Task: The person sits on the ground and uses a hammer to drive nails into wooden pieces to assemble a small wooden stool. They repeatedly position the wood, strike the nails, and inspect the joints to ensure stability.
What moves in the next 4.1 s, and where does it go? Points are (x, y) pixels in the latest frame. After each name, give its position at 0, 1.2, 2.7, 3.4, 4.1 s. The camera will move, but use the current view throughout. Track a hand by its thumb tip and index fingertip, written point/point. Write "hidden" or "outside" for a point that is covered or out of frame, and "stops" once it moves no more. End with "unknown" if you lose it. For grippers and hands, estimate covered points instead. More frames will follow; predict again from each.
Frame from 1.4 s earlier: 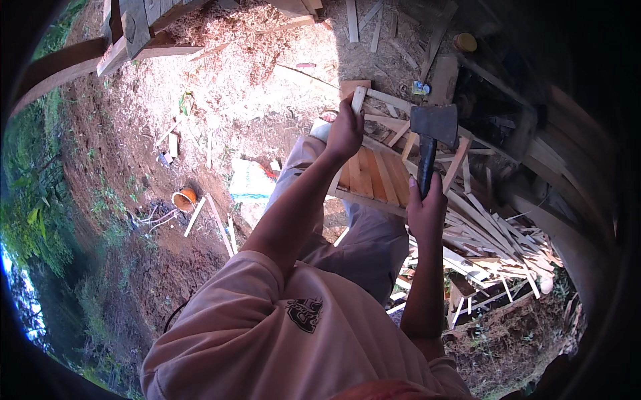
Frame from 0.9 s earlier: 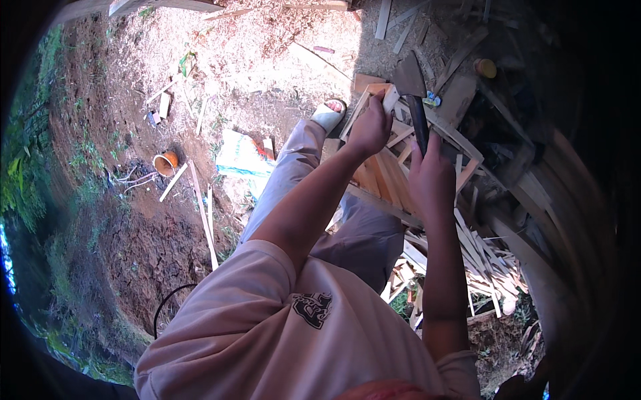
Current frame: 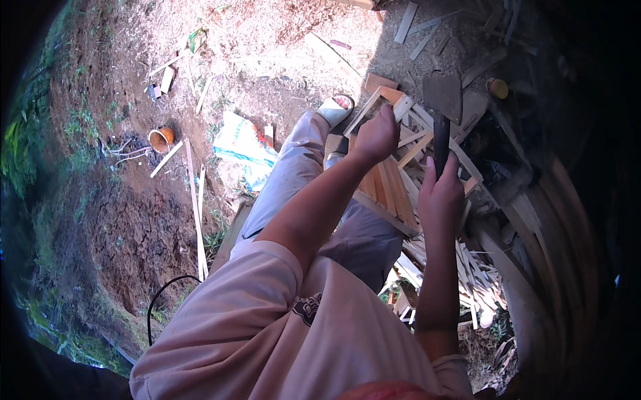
hatchet-style hammer with black handle: (442, 120) (397, 224) (453, 209) (391, 220) (422, 177)
small wooden stool with slatted seat: (401, 165) (381, 155) (377, 163) (384, 167) (370, 151)
left hand: (396, 125)/(387, 111) (369, 98)/(362, 97) (419, 136)/(417, 126) (391, 109)/(418, 74) (350, 101)/(341, 101)
right hand: (429, 161)/(443, 155) (375, 248)/(377, 247) (443, 212)/(435, 213) (386, 213)/(383, 215) (402, 195)/(398, 193)

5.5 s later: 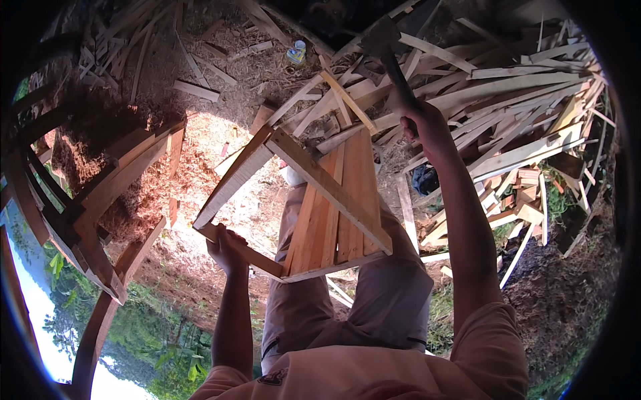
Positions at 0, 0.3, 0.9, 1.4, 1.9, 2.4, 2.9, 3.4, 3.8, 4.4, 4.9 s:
small wooden stool with slatted seat: (306, 185) (302, 181) (310, 186) (362, 172) (376, 197) (440, 350) outside outside outside outside outside
left hand: (218, 224)/(222, 230) (216, 222)/(220, 226) (213, 226)/(224, 226) (258, 199)/(266, 197) (229, 187)/(227, 170) (154, 201)/(218, 204) unknown
right hand: (402, 106)/(403, 113) (378, 18)/(379, 23) (438, 203)/(447, 187) (281, 247)/(293, 218) (365, 286)/(373, 285) outside/(482, 389) (520, 366)/(509, 357) (569, 309)/(550, 304) unknown

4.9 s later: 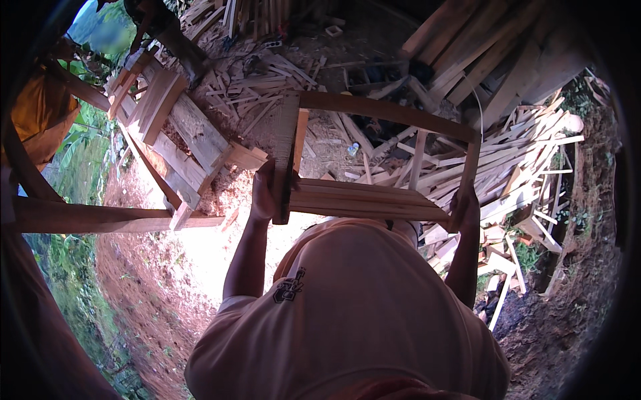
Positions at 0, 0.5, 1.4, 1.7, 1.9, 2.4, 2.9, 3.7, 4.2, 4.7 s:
small wooden stool with slatted seat: (373, 163) (383, 170) (389, 170) (388, 172) (389, 173) (391, 172) (391, 171) (367, 142) (341, 177) (340, 199)
left hand: (255, 174)/(290, 162) (285, 191)/(302, 178) (260, 157)/(299, 156) (259, 158)/(299, 161) (261, 157)/(300, 161) (262, 156)/(303, 158) (290, 165)/(309, 159) (378, 159)/(367, 136) (432, 191)/(422, 172) (273, 161)/(265, 168)
right hand: (470, 182)/(458, 195) (479, 193)/(463, 205) (489, 195)/(473, 204) (488, 194)/(473, 202) (488, 194)/(474, 203) (491, 195)/(474, 208) (491, 192)/(476, 204) (464, 148)/(454, 160) (394, 139)/(393, 146) (381, 177)/(383, 171)

